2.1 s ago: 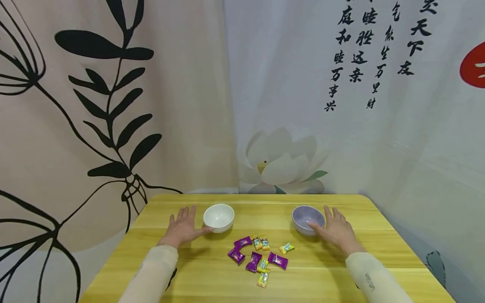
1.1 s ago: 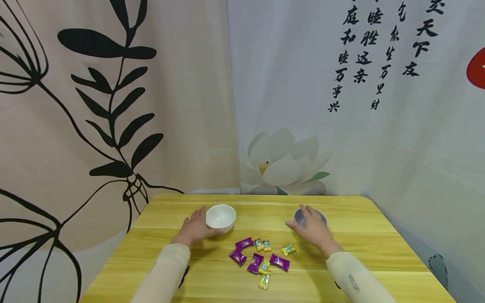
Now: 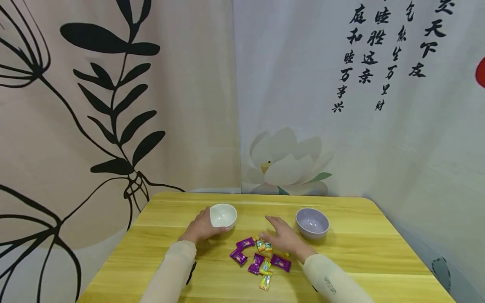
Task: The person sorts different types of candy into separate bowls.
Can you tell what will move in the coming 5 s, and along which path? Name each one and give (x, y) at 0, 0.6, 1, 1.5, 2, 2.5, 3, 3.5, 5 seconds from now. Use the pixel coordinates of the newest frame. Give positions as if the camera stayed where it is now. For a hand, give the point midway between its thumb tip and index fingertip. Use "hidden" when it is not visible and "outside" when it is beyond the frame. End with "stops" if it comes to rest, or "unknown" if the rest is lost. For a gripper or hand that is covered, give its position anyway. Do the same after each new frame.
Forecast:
purple wrapped candy: (246, 244) (246, 244) (245, 243) (247, 233) (250, 215) (240, 208) (228, 208) (220, 223) (220, 223)
right hand: (258, 225) (245, 237) (241, 242) (244, 233) (245, 217) (236, 210) (224, 210) (233, 209) (278, 258)

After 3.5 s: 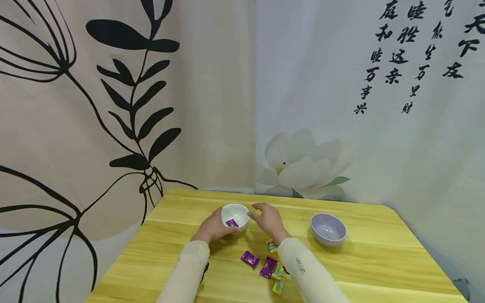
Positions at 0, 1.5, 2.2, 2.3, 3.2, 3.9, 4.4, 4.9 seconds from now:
purple wrapped candy: (292, 269) (292, 269) (295, 269) (294, 268) (288, 248) (277, 231) (265, 219) (250, 210)
right hand: (246, 210) (292, 263) (289, 271) (290, 271) (283, 250) (272, 232) (260, 221) (245, 211)

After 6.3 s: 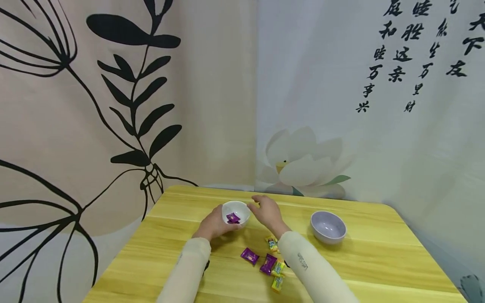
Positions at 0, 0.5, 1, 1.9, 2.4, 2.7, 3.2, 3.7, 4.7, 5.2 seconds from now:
purple wrapped candy: (250, 256) (250, 256) (250, 256) (250, 256) (250, 256) (251, 258) (251, 251) (255, 233) (247, 210) (243, 209)
right hand: (246, 201) (263, 210) (262, 229) (248, 256) (247, 261) (248, 260) (248, 252) (252, 235) (244, 211) (240, 209)

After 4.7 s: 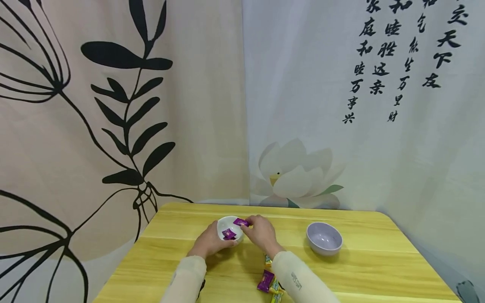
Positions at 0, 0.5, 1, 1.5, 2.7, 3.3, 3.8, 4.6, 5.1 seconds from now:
purple wrapped candy: (242, 223) (238, 222) (230, 231) stops
purple wrapped candy: (266, 281) (266, 281) (266, 281) (266, 281) (266, 281) (265, 280) (260, 276) (256, 248) (247, 227)
right hand: (239, 225) (234, 223) (235, 220) (245, 226) (264, 256) (260, 272) (256, 274) (251, 249) (242, 230)

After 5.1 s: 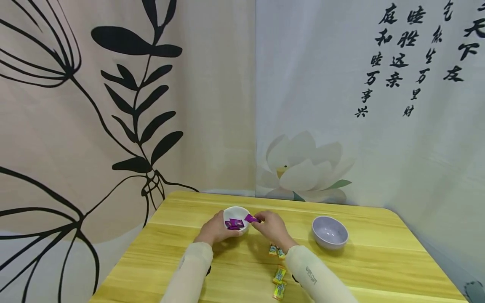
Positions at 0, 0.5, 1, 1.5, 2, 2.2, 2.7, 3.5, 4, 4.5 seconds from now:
purple wrapped candy: (252, 220) (236, 223) stops
left hand: (229, 222) (229, 223) (230, 223) (229, 223) (230, 223) (230, 223) (227, 217) (247, 230) (270, 254) (278, 269)
right hand: (247, 222) (236, 211) (248, 213) (277, 209) (325, 219) (329, 225) (331, 231) stops

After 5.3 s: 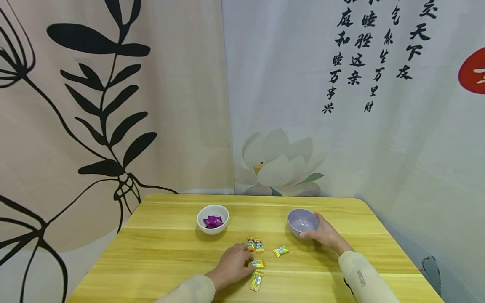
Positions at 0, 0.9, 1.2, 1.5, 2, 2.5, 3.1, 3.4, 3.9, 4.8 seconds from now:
yellow wrapped candy: (257, 263) (261, 238) (270, 227) (280, 221) (293, 215) (304, 230) stops
left hand: (250, 265) (255, 240) (265, 229) (274, 223) (286, 217) (286, 215) (265, 218) (258, 224) (246, 237) (244, 243)

